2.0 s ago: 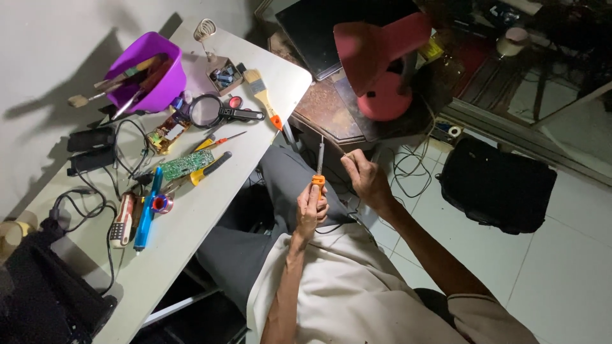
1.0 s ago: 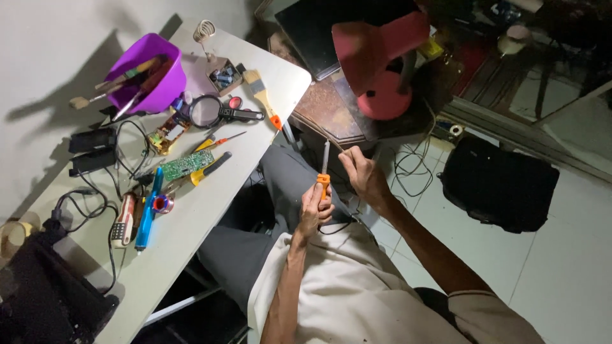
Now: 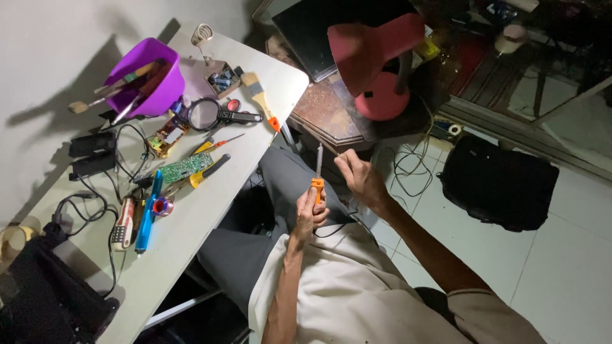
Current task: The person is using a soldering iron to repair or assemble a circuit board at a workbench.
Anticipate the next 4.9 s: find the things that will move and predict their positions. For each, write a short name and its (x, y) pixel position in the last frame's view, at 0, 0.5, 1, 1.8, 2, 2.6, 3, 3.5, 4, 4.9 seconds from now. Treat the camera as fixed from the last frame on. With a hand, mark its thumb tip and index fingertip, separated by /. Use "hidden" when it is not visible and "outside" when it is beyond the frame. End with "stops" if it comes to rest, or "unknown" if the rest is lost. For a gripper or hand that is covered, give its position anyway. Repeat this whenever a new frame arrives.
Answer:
thin metal file: (327, 146) (332, 140) (325, 147) (328, 143) (328, 142) (324, 145) (336, 135) (329, 146) (334, 143) (335, 137)
left hand: (313, 186)/(325, 195) (302, 181)/(323, 188) (314, 182)/(320, 184) (323, 187)/(323, 192) (323, 188)/(322, 192) (319, 187)/(322, 193) (317, 189)/(320, 196) (315, 182)/(325, 189) (326, 185)/(329, 193) (324, 185)/(327, 201)
right hand: (337, 163)/(343, 169) (344, 158)/(347, 164) (340, 164)/(345, 171) (338, 160)/(342, 164) (337, 160)/(340, 164) (334, 160)/(338, 162) (346, 150)/(348, 156) (341, 161)/(346, 167) (341, 160)/(348, 167) (347, 147)/(352, 155)

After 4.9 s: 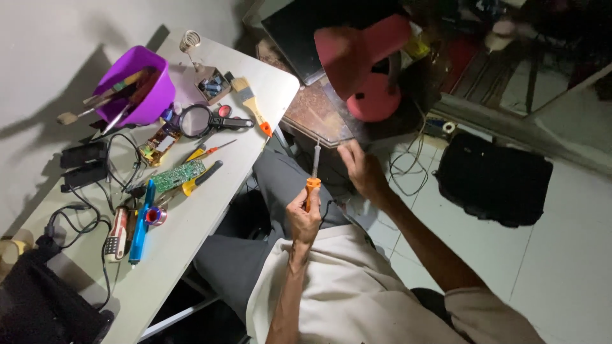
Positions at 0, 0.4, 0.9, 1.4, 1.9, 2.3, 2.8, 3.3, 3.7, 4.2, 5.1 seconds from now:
thin metal file: (328, 139) (324, 148) (329, 144) (324, 151) (329, 145) (326, 151) (325, 151) (329, 145) (326, 147) stops
left hand: (317, 187)/(321, 204) (316, 186)/(317, 205) (321, 188)/(325, 206) (312, 187)/(330, 191) (316, 190)/(334, 194) (312, 185)/(330, 191) (313, 187)/(332, 193) (307, 186)/(327, 192) (309, 187)/(324, 201) (309, 186)/(324, 203) (311, 186)/(325, 191)
right hand: (340, 148)/(345, 156) (335, 163)/(342, 169) (337, 160)/(342, 164) (333, 163)/(339, 168) (339, 160)/(344, 165) (336, 167)/(340, 171) (334, 165)/(340, 170) (341, 163)/(344, 166) (336, 165)/(344, 172) stops

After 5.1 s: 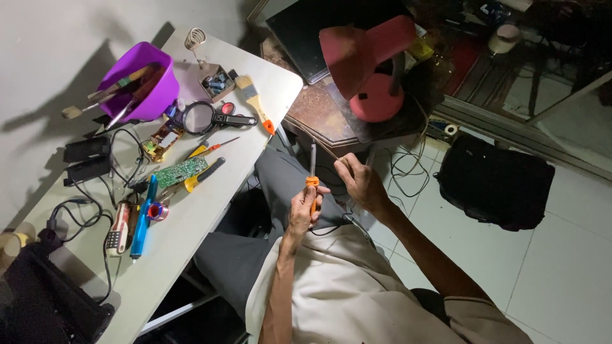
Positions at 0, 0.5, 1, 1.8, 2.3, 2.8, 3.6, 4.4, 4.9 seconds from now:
orange-handled soldering iron: (313, 181) (318, 183) (321, 184) (319, 180) (327, 183) (317, 179) (321, 181) (323, 182) (316, 180)
left hand: (311, 186)/(325, 191) (312, 186)/(328, 201) (315, 187)/(331, 203) (315, 184)/(329, 193) (320, 184)/(334, 200) (310, 181)/(324, 198) (311, 182)/(325, 200) (315, 183)/(326, 203) (309, 183)/(323, 193)

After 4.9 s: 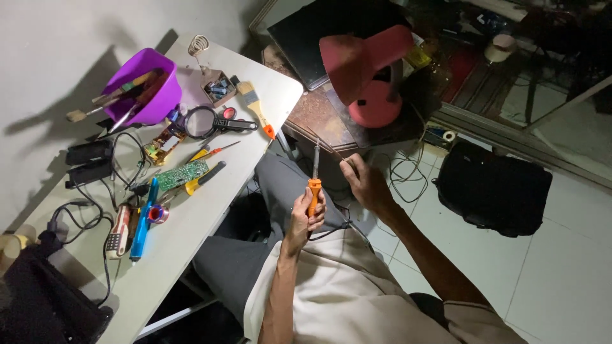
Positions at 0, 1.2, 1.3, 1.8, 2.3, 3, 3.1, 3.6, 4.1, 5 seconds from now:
left hand: (307, 186)/(322, 196) (306, 190)/(321, 206) (307, 190)/(322, 206) (307, 189)/(320, 206) (310, 189)/(322, 208) (303, 188)/(321, 188) (297, 187)/(320, 185) (317, 192)/(315, 190) (311, 188)/(325, 186) (317, 190)/(317, 193)

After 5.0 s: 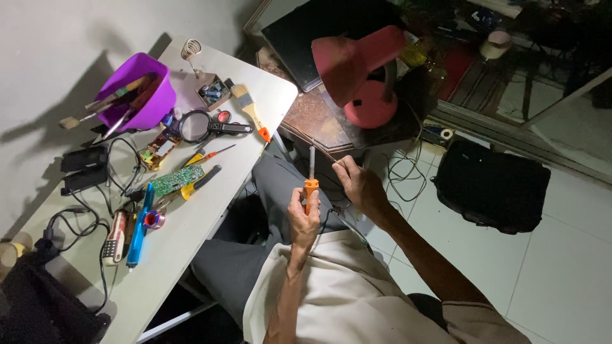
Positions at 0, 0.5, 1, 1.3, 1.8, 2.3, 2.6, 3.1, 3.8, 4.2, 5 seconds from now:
thin metal file: (322, 151) (323, 148) (320, 153) (320, 151) (318, 152) (318, 152) (318, 150) (328, 140) (320, 152) (325, 142) (327, 144)

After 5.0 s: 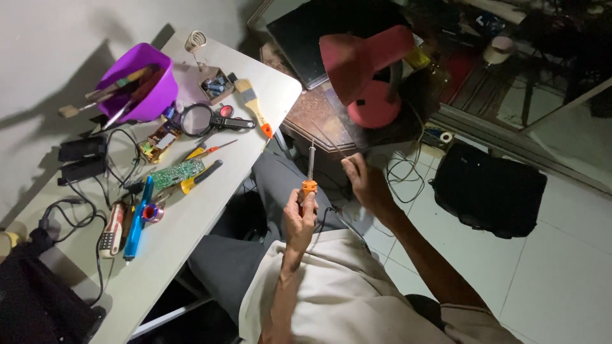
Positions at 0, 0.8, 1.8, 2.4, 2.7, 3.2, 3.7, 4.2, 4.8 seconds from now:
thin metal file: (330, 142) (320, 150) stops
right hand: (343, 164)/(345, 168) (332, 167)/(339, 174) stops

